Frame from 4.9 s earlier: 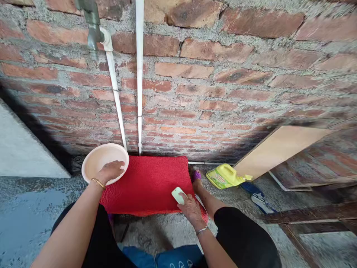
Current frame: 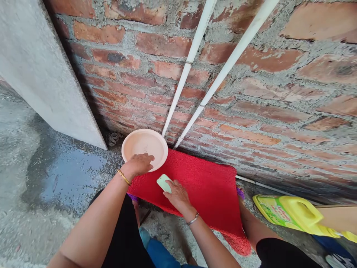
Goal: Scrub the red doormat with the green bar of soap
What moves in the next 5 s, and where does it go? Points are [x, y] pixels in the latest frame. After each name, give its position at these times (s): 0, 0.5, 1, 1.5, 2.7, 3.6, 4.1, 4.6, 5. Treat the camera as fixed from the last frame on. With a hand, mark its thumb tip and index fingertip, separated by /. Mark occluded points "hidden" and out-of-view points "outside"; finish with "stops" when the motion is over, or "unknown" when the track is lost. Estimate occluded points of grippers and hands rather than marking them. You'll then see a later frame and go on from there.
green bar of soap: [165, 183] [173, 173] [177, 166] [182, 165] [240, 184] [197, 167] [178, 159] [186, 166] [192, 171]
left hand: [150, 166]/[153, 161] [149, 165]/[152, 161] [152, 165]/[154, 162] [153, 165]/[155, 163] [159, 167]/[162, 165] [163, 168]/[165, 164] [165, 168]/[167, 165] [167, 170]/[169, 167] [167, 171]/[169, 168]
right hand: [166, 192]/[165, 181] [172, 180]/[172, 171] [178, 173]/[174, 165] [186, 172]/[181, 165] [236, 187]/[240, 183] unknown

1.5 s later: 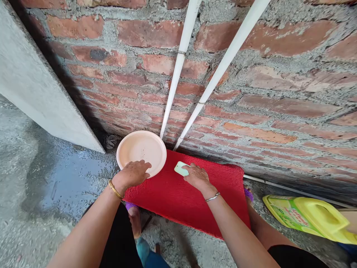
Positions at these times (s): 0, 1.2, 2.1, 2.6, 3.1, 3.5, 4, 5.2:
green bar of soap: [182, 169] [248, 188] [199, 170] [177, 162] [186, 169] [194, 175] [248, 197] hidden
left hand: [147, 174]/[151, 170] [154, 176]/[158, 171] [160, 176]/[162, 170] [162, 176]/[164, 171] [163, 179]/[166, 174] [163, 180]/[166, 175] [162, 179]/[165, 174] [158, 179]/[162, 175]
right hand: [187, 177]/[181, 169] [244, 192]/[248, 186] unknown

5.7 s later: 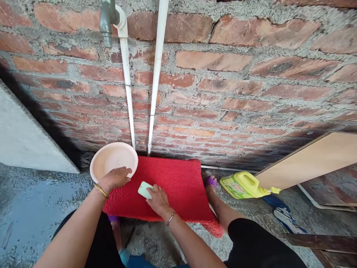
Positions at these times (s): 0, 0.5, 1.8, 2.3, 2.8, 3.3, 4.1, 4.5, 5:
green bar of soap: [146, 190] [204, 191] [125, 210] [203, 216] [167, 228] [172, 215] [143, 193] [132, 185] [152, 174]
right hand: [148, 200]/[146, 190] [203, 195]/[206, 190] [129, 222]/[127, 210] [208, 226]/[201, 213] [179, 234]/[163, 217] [181, 222]/[169, 209] unknown

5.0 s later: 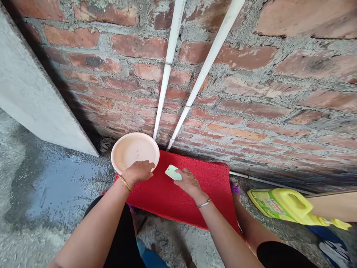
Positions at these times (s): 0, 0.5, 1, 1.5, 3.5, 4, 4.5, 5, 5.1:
green bar of soap: [173, 173] [177, 170] [229, 203] [248, 218] hidden hidden [250, 212] [190, 198] [187, 197]
right hand: [176, 182]/[175, 171] [181, 179]/[177, 169] [226, 209]/[228, 201] [246, 227]/[248, 217] unknown

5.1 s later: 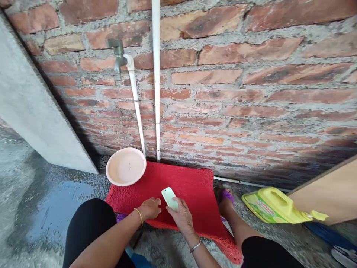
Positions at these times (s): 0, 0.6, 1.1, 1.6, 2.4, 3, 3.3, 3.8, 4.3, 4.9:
green bar of soap: [170, 199] [150, 168] [155, 164] [170, 163] [190, 163] [151, 165] [174, 168] [162, 171] [160, 170] [155, 174]
left hand: [160, 209]/[160, 202] [153, 202]/[146, 183] [153, 205]/[147, 184] [152, 206]/[147, 184] [153, 203]/[147, 184] stops
right hand: [170, 205]/[171, 198] [150, 174]/[151, 169] [154, 169]/[157, 164] [168, 167]/[170, 164] [191, 165]/[191, 167] [151, 170]/[152, 166] [176, 174]/[176, 169] [164, 177]/[163, 171] [161, 176]/[159, 171] [158, 180]/[155, 175]

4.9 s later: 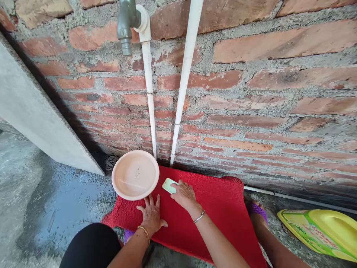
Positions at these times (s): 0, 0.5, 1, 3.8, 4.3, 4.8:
green bar of soap: [170, 186] [173, 195] [170, 203] [162, 235] [246, 266] hidden
left hand: [169, 222]/[159, 195] [154, 229]/[151, 202] [141, 219]/[146, 209] [144, 243]/[142, 221] [139, 240]/[143, 221] [139, 238]/[143, 223]
right hand: [174, 195]/[170, 187] [179, 205]/[172, 196] [176, 213]/[170, 203] [175, 255]/[167, 236] outside/[243, 257] unknown

